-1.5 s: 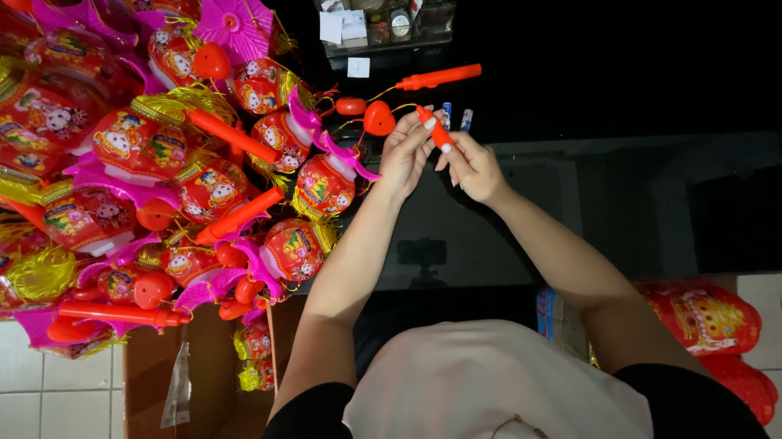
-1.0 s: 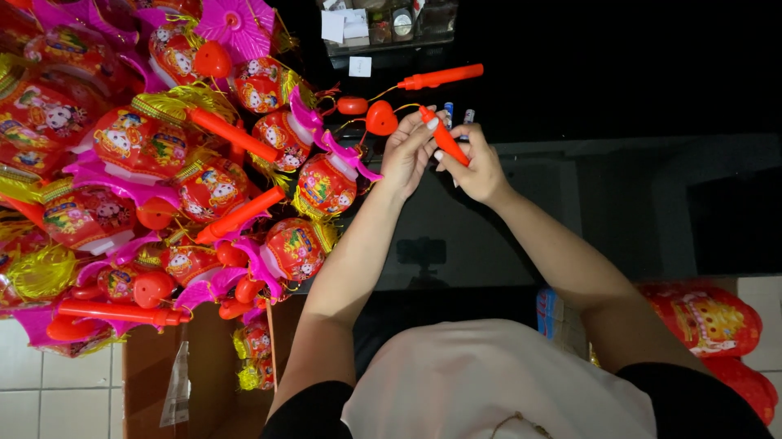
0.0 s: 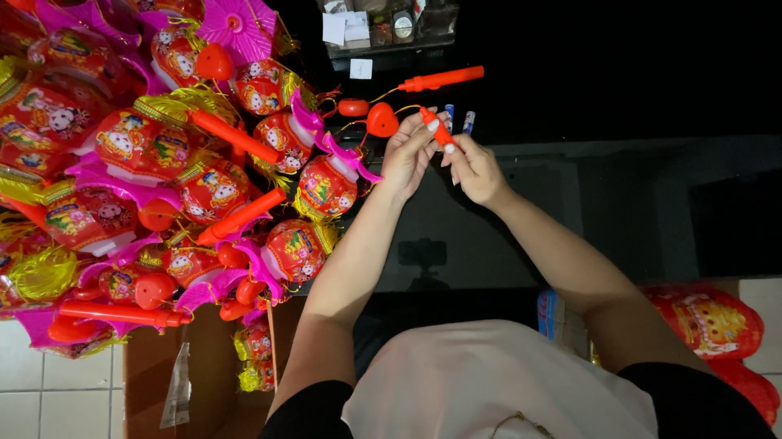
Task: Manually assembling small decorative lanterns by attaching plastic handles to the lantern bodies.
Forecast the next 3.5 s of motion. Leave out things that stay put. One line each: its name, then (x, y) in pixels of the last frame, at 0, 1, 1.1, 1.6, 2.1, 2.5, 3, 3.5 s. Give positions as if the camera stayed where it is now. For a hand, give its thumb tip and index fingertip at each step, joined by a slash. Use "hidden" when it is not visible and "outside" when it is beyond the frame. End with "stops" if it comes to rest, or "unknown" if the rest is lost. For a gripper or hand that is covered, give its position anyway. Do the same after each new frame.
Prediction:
red lantern with pink roof and yellow tassel: (326, 187) (326, 187) (326, 187) (326, 187) (326, 187) (326, 187) (358, 167) (424, 287)
red plastic handle tube: (442, 135) (443, 136) (443, 136) (445, 135) (446, 137) (455, 146) (470, 144) (521, 220)
left hand: (436, 125)/(436, 110) (439, 130)/(434, 116) (438, 128)/(433, 120) (437, 126)/(436, 115) (438, 128)/(438, 121) (438, 130)/(441, 119) (481, 185)/(473, 157) (376, 319)/(373, 242)
right hand: (450, 142)/(442, 155) (451, 143)/(443, 155) (451, 143)/(442, 156) (452, 142)/(445, 155) (451, 142)/(444, 151) (459, 140)/(443, 148) (481, 166)/(463, 135) (544, 222)/(485, 223)

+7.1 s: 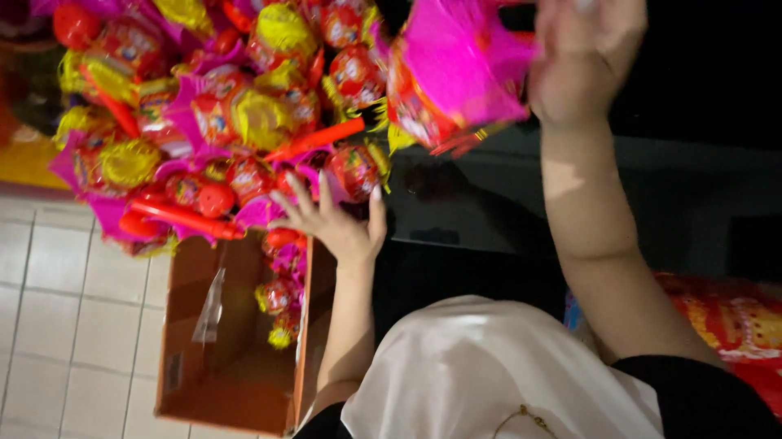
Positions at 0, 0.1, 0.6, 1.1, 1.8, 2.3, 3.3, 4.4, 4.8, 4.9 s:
red lantern with pink roof and yellow tassel: (450, 76) (474, 112) (534, 182) (489, 128) (464, 115) (468, 123) (474, 121) (488, 119) (506, 144) (505, 162)
red plastic handle tube: hidden (624, 14) (600, 31) (578, 30) (542, 114) (534, 110) (543, 103) (535, 105) (565, 132) (562, 150)
left hand: (379, 192)/(324, 171) (399, 208)/(346, 184) (499, 146)/(552, 113) (455, 109)/(493, 96) (434, 70)/(480, 76) (448, 72)/(503, 86) (465, 76)/(493, 85) (483, 110)/(503, 92) (504, 193)/(509, 121) (505, 202)/(509, 119)
right hand: (603, 20)/outside (617, 49)/(592, 18) (605, 69)/(575, 54) (569, 57)/(565, 16) (561, 90)/(512, 95) (544, 95)/(516, 95) (561, 79)/(527, 87) (536, 102)/(530, 81) (541, 149)/(549, 134) (544, 159)/(550, 155)

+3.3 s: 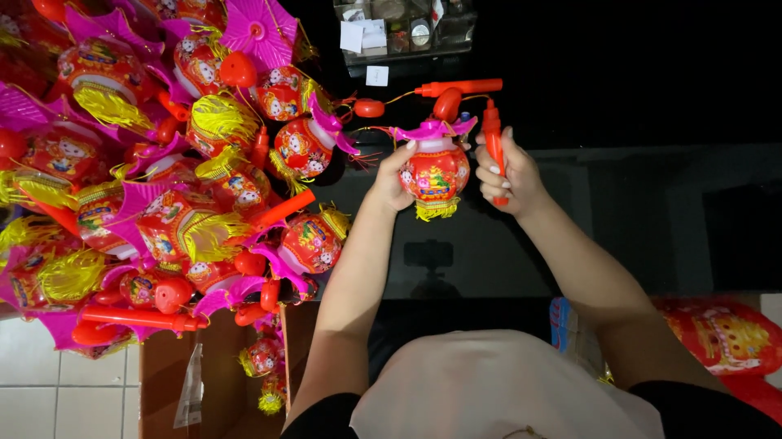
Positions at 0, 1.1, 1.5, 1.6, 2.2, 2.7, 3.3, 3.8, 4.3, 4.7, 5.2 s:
red lantern with pink roof and yellow tassel: (434, 169) (453, 183) (472, 228) (474, 243) (436, 310) (447, 244) (423, 226) (411, 202) (366, 186) stops
red plastic handle tube: (495, 152) (487, 156) (519, 184) (519, 198) (501, 244) (507, 192) (500, 186) (487, 151) (477, 158) stops
left hand: (415, 136)/(445, 139) (435, 173)/(453, 151) (466, 258)/(459, 189) (469, 267)/(458, 189) (454, 282)/(469, 310) (427, 236)/(428, 212) (414, 201)/(408, 187) (443, 191)/(407, 155) (480, 150)/(450, 118) (471, 142)/(456, 136) (462, 130)/(474, 122)
right hand: (508, 129)/(477, 139) (487, 153)/(478, 133) (498, 201)/(503, 188) (504, 208)/(509, 205) (504, 276)/(484, 282) (514, 201)/(512, 186) (508, 172)/(477, 169) (490, 139)/(472, 138) (481, 155)/(468, 150) (481, 154)/(469, 152) (486, 148)/(469, 153)

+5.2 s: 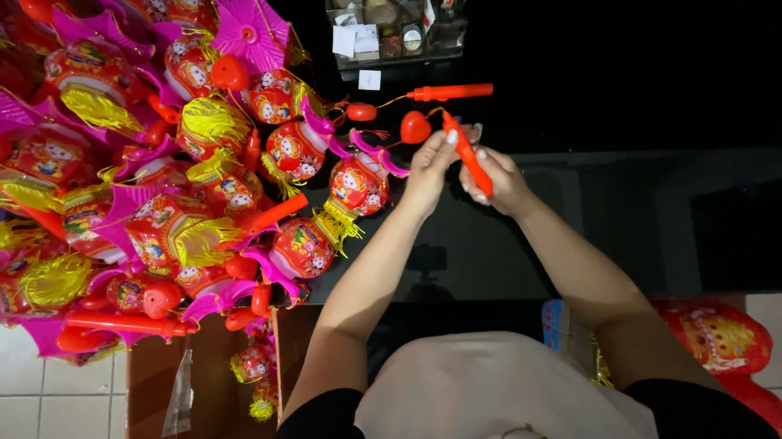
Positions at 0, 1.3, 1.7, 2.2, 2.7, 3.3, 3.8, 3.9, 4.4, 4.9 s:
red plastic handle tube: (470, 161) (467, 149) (476, 136) (429, 139) (432, 146) (440, 150) (451, 159) stops
blue and white battery: (455, 128) (455, 128) (455, 128) (455, 128) (458, 133) (464, 141) (486, 115) (488, 113) (472, 120) hidden
blue and white battery: (475, 138) (475, 138) (475, 138) (475, 138) hidden hidden (500, 154) (502, 153) (492, 160) (496, 134)
left hand: (454, 135)/(466, 127) (437, 126)/(436, 120) (424, 127)/(428, 129) (428, 127)/(418, 127) (435, 128)/(424, 132) (448, 134)/(437, 137) (465, 149)/(449, 149) stops
right hand: (478, 152)/(461, 157) (471, 160)/(478, 150) (482, 157)/(480, 143) (453, 154)/(474, 113) (451, 141)/(456, 115) (459, 142)/(461, 125) (492, 111)/(501, 99) (496, 110)/(504, 99) (489, 116)/(477, 117) (508, 119)/(505, 102)

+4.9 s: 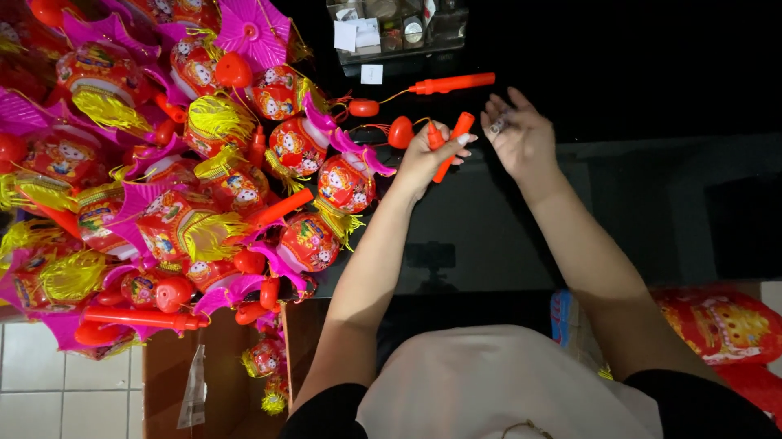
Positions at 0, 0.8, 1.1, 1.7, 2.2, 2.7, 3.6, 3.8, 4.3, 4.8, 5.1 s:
red plastic handle tube: (453, 146) (464, 154) (464, 153) (451, 144) (444, 137) (448, 142) (442, 130) (448, 143) (453, 138) stops
left hand: (468, 137)/(450, 138) (476, 153)/(462, 150) (475, 152)/(461, 149) (455, 131)/(444, 134) (412, 109)/(411, 114) (413, 109)/(423, 113) (423, 114)/(424, 99) (425, 114)/(424, 107) (428, 115)/(430, 104) (435, 117)/(439, 101) (438, 119)/(442, 103)
right hand: (510, 110)/(506, 93) (496, 108)/(498, 97) (499, 108)/(505, 97) (457, 140)/(465, 104) (450, 150)/(444, 128) (446, 151)/(447, 133) (460, 137)/(446, 134) (443, 155)/(446, 138) (448, 148)/(454, 139) (453, 147)/(453, 137) (458, 137)/(451, 144)

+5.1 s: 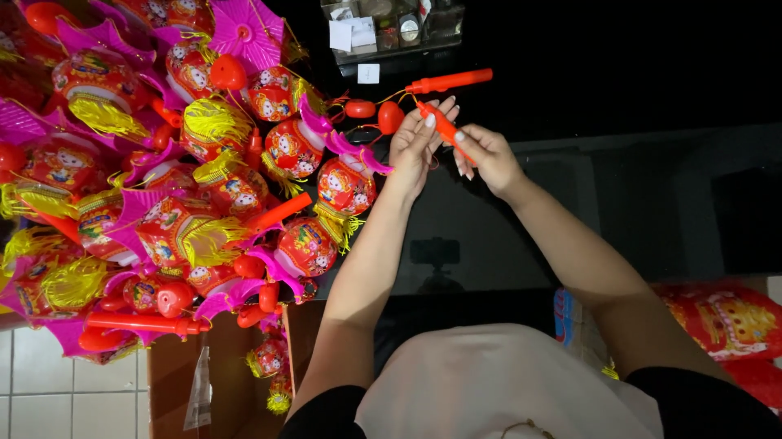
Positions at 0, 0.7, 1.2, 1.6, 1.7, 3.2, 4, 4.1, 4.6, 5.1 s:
red lantern with pink roof and yellow tassel: (347, 185) (347, 185) (347, 185) (347, 185) (347, 185) (420, 149) (439, 194) (427, 189) (448, 184) (450, 185)
red plastic handle tube: (450, 134) (461, 149) (466, 151) (456, 144) (456, 140) (489, 123) (503, 148) (510, 154) (486, 172) (487, 174)
left hand: (435, 118)/(439, 101) (441, 123)/(445, 107) (445, 126)/(448, 110) (445, 129)/(442, 117) (449, 130)/(446, 116) (489, 200)/(482, 171) (420, 176)/(426, 164) (403, 170)/(420, 164) (433, 192)/(429, 166) (437, 197)/(436, 162)
right hand: (456, 135)/(450, 143) (463, 130)/(452, 151) (464, 138)/(455, 155) (448, 159)/(449, 136) (452, 151)/(448, 137) (490, 114)/(478, 136) (515, 130)/(482, 133) (524, 137)/(490, 136) (490, 150)/(464, 147) (486, 149)/(464, 152)

